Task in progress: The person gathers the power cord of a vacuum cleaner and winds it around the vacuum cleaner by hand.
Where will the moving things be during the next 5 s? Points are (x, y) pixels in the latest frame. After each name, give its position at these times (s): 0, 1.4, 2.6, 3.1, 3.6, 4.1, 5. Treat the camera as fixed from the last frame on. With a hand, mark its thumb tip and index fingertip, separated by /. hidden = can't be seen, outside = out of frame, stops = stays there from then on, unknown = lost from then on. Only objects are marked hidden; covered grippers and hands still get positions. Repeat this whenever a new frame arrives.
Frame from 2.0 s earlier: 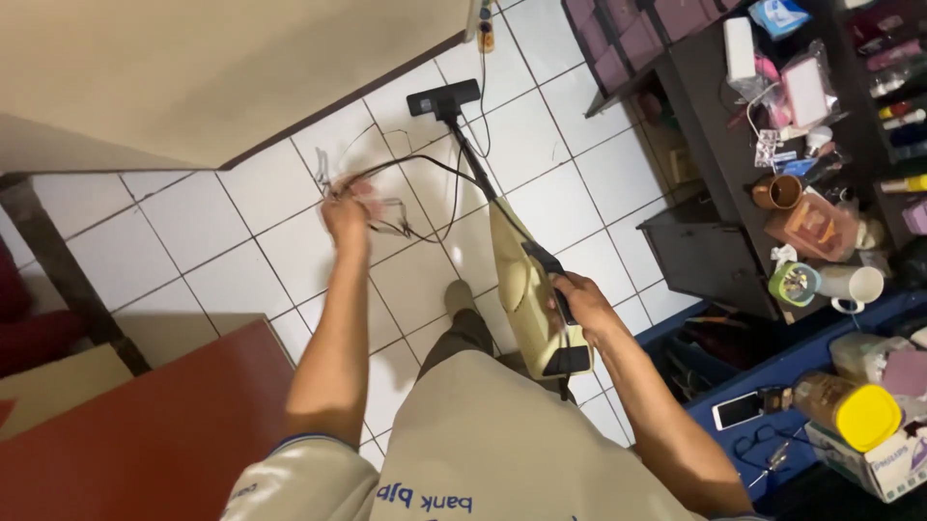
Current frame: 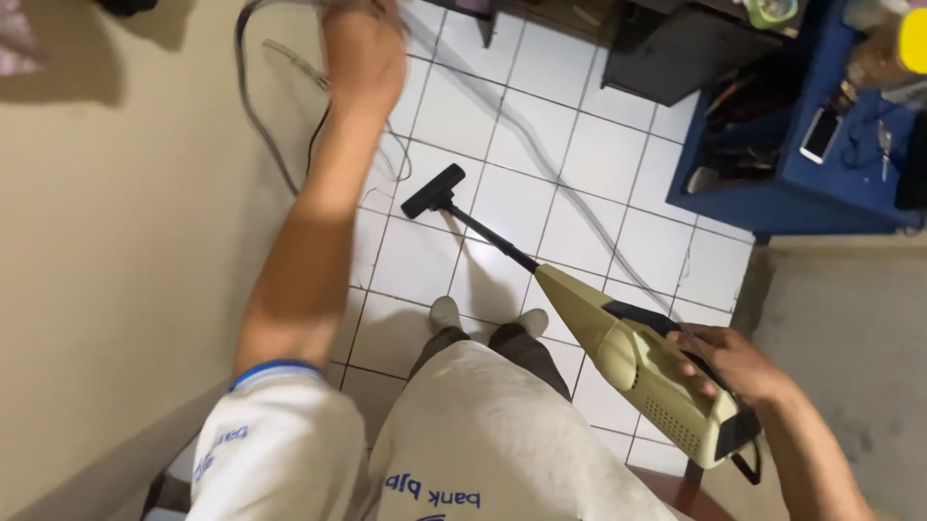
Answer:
cream and black stick vacuum cleaner: (608, 336) (441, 272) (496, 125) (533, 123) (495, 211) (484, 291) (487, 308)
black power cord: (290, 181) (414, 258) (486, 82) (493, 146) (466, 215) (482, 312) (491, 337)
left hand: (387, 10)/outside (440, 358)/(423, 308) (491, 165)/(481, 117) (490, 176)/(483, 164) (460, 274)/(455, 254) (467, 352)/(456, 331) (482, 390)/(483, 367)
right hand: (678, 339)/(666, 340) (449, 288)/(435, 298) (502, 126)/(484, 131) (555, 129)/(563, 125) (505, 244)/(522, 231) (492, 336)/(516, 317) (497, 354)/(517, 337)

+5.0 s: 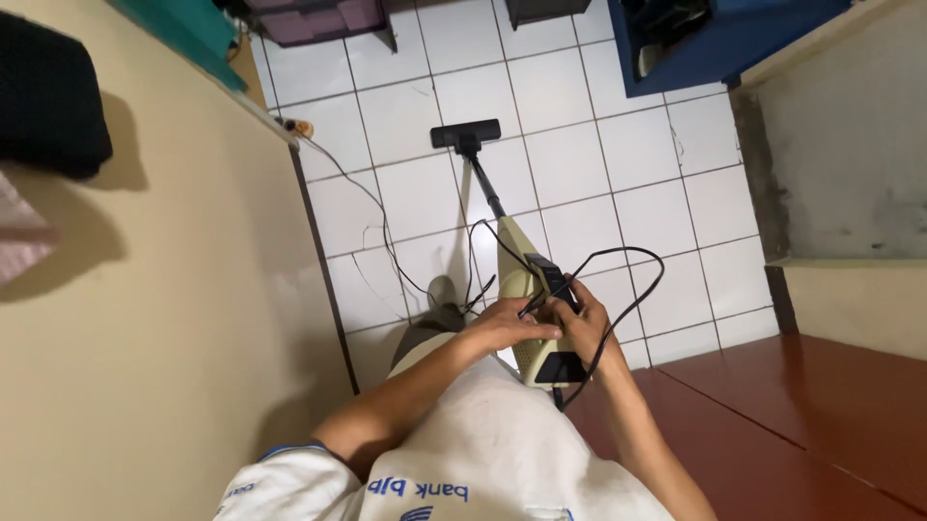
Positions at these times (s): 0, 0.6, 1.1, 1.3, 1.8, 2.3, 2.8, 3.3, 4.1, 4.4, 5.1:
cream and black stick vacuum cleaner: (521, 268) (491, 159) (501, 60) (504, 35) (512, 43) (536, 151) (576, 241) (612, 255) (572, 94) (554, 42) (594, 93)
black power cord: (539, 289) (507, 180) (515, 89) (515, 60) (528, 63) (548, 172) (595, 262) (632, 271) (588, 115) (567, 65) (616, 115)
left hand: (557, 337)/(547, 320) (526, 211)/(515, 206) (536, 106)/(522, 111) (539, 72)/(530, 86) (552, 78)/(539, 93) (573, 196)/(558, 204) (630, 299)/(606, 301) (668, 309)/(641, 310) (615, 136)/(596, 144) (592, 81)/(573, 94) (647, 134)/(628, 144)
right hand: (553, 301)/(561, 279) (522, 182)/(521, 175) (532, 80)/(536, 70) (535, 51)/(536, 44) (545, 57)/(549, 51) (566, 169)/(565, 160) (623, 265)/(620, 246) (659, 276)/(652, 252) (603, 111)/(602, 101) (581, 54)/(582, 51) (630, 110)/(624, 105)

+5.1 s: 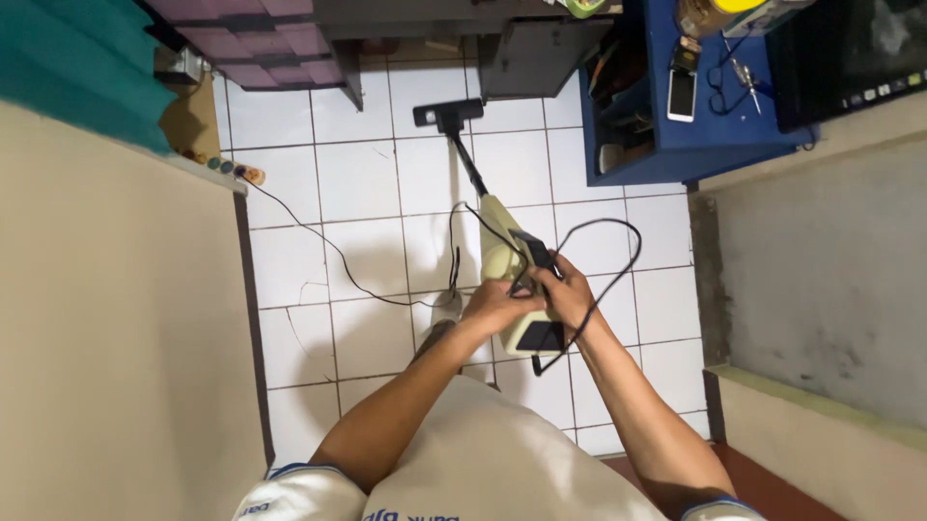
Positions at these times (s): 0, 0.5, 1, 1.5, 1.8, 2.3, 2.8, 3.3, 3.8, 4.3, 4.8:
cream and black stick vacuum cleaner: (505, 243) (567, 406) (578, 453) (562, 341) (566, 275) (584, 259) (668, 397) (709, 437) (684, 324) (660, 239) (688, 288)
black power cord: (520, 275) (585, 434) (594, 474) (574, 370) (576, 302) (597, 286) (691, 421) (734, 460) (705, 354) (681, 270) (711, 320)
left hand: (544, 305)/(531, 303) (617, 486)/(599, 468) outside/(601, 513) (599, 410)/(577, 402) (599, 338)/(578, 325) (623, 317)/(601, 317) (727, 460)/(694, 451) (775, 504)/(726, 494) (738, 389)/(709, 381) (712, 297)/(683, 304) (744, 351)/(717, 347)
right hand: (536, 271)/(537, 257) (617, 440)/(604, 412) (630, 493)/(618, 457) (596, 375)/(598, 351) (597, 306)/(601, 287) (616, 284)/(614, 268) (722, 424)/(697, 398) (771, 468)/(737, 438) (723, 354)/(705, 343) (700, 265)/(686, 256) (732, 316)/(716, 305)

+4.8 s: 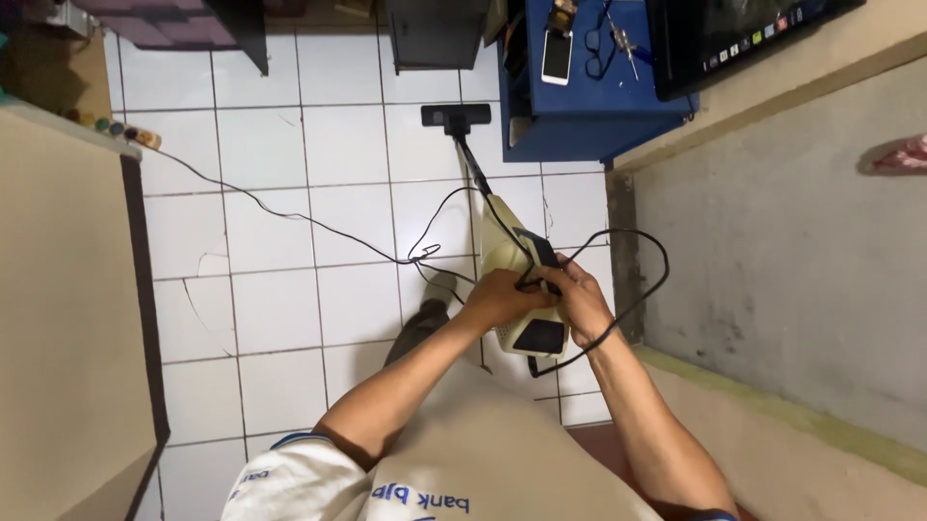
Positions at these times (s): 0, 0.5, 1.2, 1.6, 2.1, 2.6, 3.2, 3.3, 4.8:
cream and black stick vacuum cleaner: (510, 243) (549, 378) (550, 335) (554, 300) (526, 227) (517, 204) (565, 361) (572, 376) (419, 178)
black power cord: (527, 275) (568, 408) (573, 367) (583, 331) (550, 258) (537, 234) (585, 376) (583, 384) (418, 219)
left hand: (552, 305)/(537, 304) (600, 449)/(578, 424) (609, 411)/(578, 400) (617, 381)/(584, 372) (574, 296)/(546, 293) (562, 269)/(541, 269) (619, 422)/(592, 405) (615, 427)/(586, 412) (449, 234)/(438, 251)
right hand: (547, 271)/(540, 261) (595, 405)/(583, 382) (592, 358)/(588, 334) (603, 326)/(592, 312) (563, 252)/(561, 239) (549, 221)/(548, 213) (610, 378)/(605, 351) (615, 404)/(606, 368) (452, 184)/(452, 155)

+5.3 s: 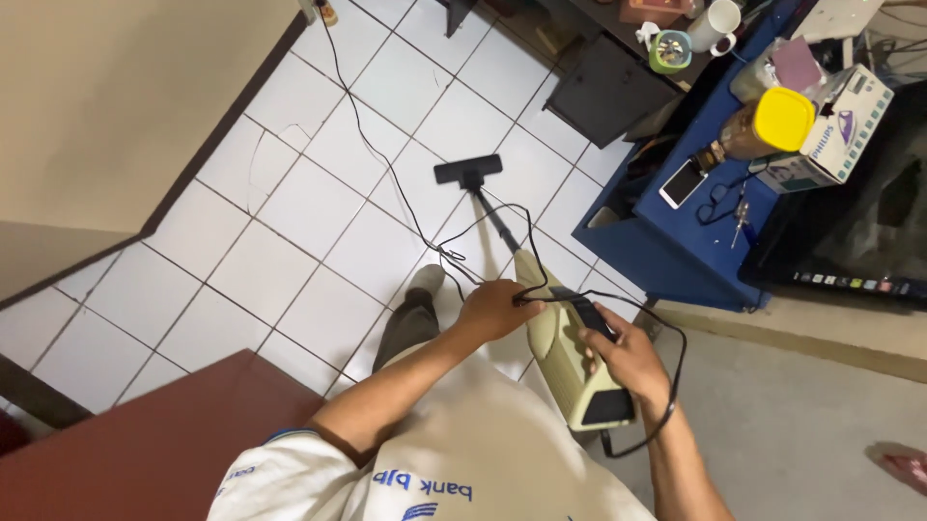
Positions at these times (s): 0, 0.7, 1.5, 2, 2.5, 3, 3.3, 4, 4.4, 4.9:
cream and black stick vacuum cleaner: (553, 316) (537, 278) (457, 139) (476, 144) (577, 222) (480, 188) (416, 159) (386, 153) (459, 188) (489, 200)
black power cord: (533, 292) (544, 291) (580, 25) (542, 73) (587, 169) (552, 152) (492, 129) (461, 113) (525, 133) (566, 138)
left hand: (544, 308)/(520, 312) (557, 308)/(543, 301) (677, 174)/(653, 160) (608, 95)/(565, 113) (595, 177)/(590, 176) (543, 166)/(531, 151) (475, 136)/(466, 122) (423, 143)/(385, 142) (527, 180)/(487, 189) (554, 186)/(510, 200)
right hand: (584, 335)/(588, 307) (572, 313)/(572, 283) (477, 152)/(477, 125) (527, 149)/(527, 141) (607, 200)/(592, 192) (536, 182)/(529, 181) (463, 153)/(449, 106) (426, 122)/(406, 134) (490, 142)/(461, 155) (535, 146)/(497, 165)

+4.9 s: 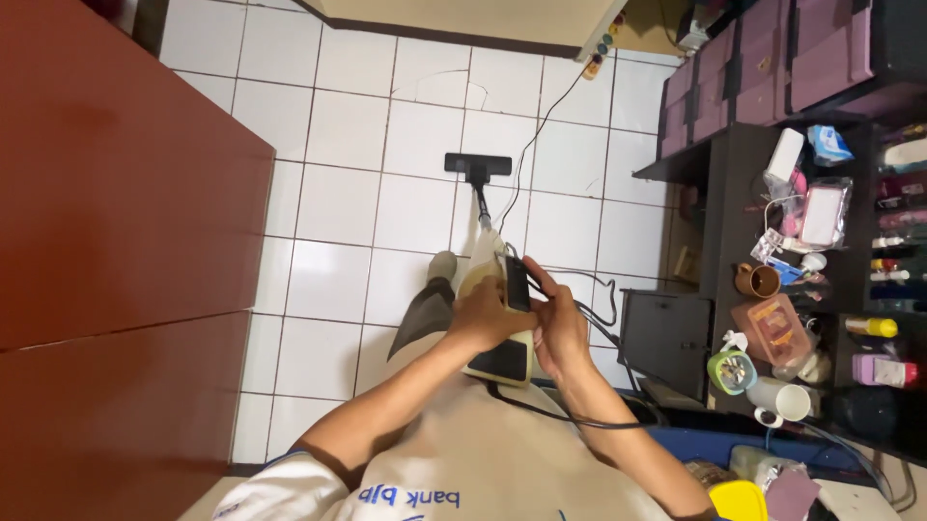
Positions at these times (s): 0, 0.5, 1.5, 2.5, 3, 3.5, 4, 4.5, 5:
cream and black stick vacuum cleaner: (492, 272) (501, 178) (501, 141) (433, 322) (416, 340) (448, 261) (456, 188) (442, 127) (432, 136)
black power cord: (582, 308) (586, 219) (586, 167) (548, 334) (495, 376) (520, 296) (532, 221) (511, 161) (504, 167)
left hand: (535, 322)/(505, 292) (545, 228)/(516, 212) (543, 184)/(519, 173) (457, 371)/(436, 354) (449, 397)/(427, 380) (480, 310)/(454, 295) (490, 237)/(463, 225) (476, 180)/(449, 167) (463, 187)/(440, 173)
right hand: (559, 285)/(526, 262) (555, 192)/(534, 177) (549, 144)/(529, 132) (519, 320)/(499, 310) (463, 360)/(450, 354) (481, 280)/(469, 274) (491, 203)/(479, 202) (474, 141)/(465, 146) (466, 147)/(457, 153)

